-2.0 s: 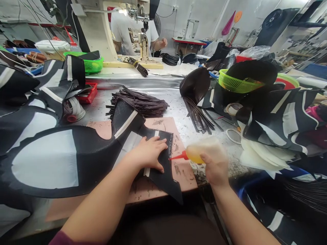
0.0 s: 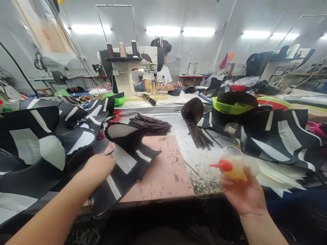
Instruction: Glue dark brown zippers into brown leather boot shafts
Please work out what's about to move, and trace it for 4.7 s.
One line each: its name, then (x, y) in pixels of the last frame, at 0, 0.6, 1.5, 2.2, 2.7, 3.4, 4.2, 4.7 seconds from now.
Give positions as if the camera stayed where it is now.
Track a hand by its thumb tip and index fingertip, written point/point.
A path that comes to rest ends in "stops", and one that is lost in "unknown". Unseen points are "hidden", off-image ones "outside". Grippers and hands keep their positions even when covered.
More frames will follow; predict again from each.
glue squeeze bottle with red nozzle: (237, 167) (204, 158) (160, 132) (166, 137) (170, 142) (177, 152) (183, 160) (193, 136)
leather boot shaft with white reinforcements: (122, 163) (122, 168) (124, 171) (125, 171) (126, 169) stops
left hand: (112, 165)/(118, 168) (151, 175)/(151, 157) (153, 179)/(149, 152) stops
right hand: (243, 164)/(231, 160) (209, 155)/(203, 154) (156, 132)/(162, 127) (163, 137)/(166, 134) (169, 141)/(170, 140) (176, 151)/(177, 147) (182, 162)/(184, 154) (180, 139)/(196, 128)

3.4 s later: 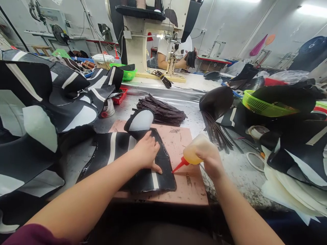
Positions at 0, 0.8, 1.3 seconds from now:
glue squeeze bottle with red nozzle: (195, 152) (201, 163) (232, 139)
right hand: (195, 151)/(196, 144) (202, 165)/(203, 155) (208, 139)/(242, 129)

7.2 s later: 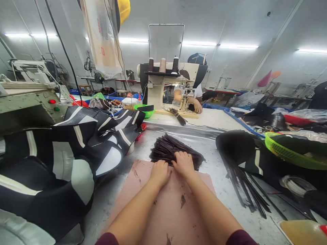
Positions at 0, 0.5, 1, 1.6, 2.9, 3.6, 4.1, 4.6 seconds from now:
leather boot shaft with white reinforcements: (33, 211) (33, 211) (33, 211) (33, 211) (33, 211) (33, 211) (33, 211) outside
dark brown zipper: hidden hidden (163, 182) (177, 188) (202, 233) (193, 235) outside (197, 243)
left hand: (170, 170)/(169, 167) (170, 170)/(167, 163) (173, 172)/(168, 168) (172, 176)/(177, 166) (183, 230)/(179, 233) (160, 223)/(156, 230) (31, 221)/(28, 225) outside
right hand: (174, 160)/(175, 158) (171, 157)/(171, 159) (178, 190)/(179, 196) (178, 207)/(175, 210) outside/(195, 232) outside/(192, 237) outside outside

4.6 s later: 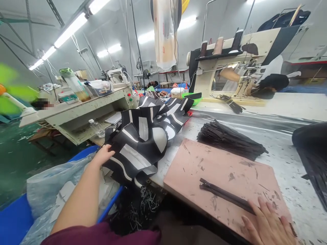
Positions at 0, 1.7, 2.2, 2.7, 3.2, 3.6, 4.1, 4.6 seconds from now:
leather boot shaft with white reinforcements: (130, 155) hidden hidden outside (204, 237) (218, 215) (216, 225) (220, 231)
dark brown zipper: (240, 202) hidden hidden (237, 195) (237, 195) (237, 195) (241, 213) (246, 217)
left hand: (115, 152)/(113, 150) outside unknown

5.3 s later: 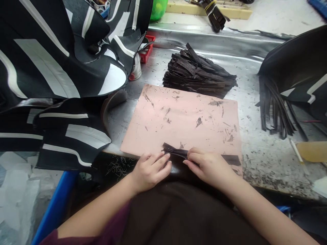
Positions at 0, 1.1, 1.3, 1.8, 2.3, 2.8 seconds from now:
leather boot shaft with white reinforcements: (179, 177) (189, 176) (189, 176) (196, 177) (201, 181) (207, 175)
dark brown zipper: (200, 156) (196, 152) (197, 152) (196, 153) (194, 153) (192, 152)
left hand: (167, 167)/(170, 164) (180, 175)/(178, 154) (181, 176)/(179, 154) (183, 177)/(189, 164) (190, 176)/(200, 166) (195, 173)/(203, 166)
right hand: (185, 160)/(188, 165) (192, 154)/(196, 160) (192, 154)/(195, 159) (202, 159)/(209, 164) (207, 156)/(211, 161) (233, 158)/(231, 157)

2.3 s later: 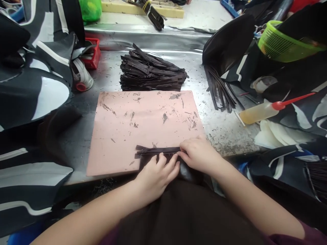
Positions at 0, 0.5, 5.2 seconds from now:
leather boot shaft with white reinforcements: (179, 177) (182, 170) hidden
right hand: (179, 151)/(184, 154) (197, 147)/(198, 145) (254, 89)/(256, 87)

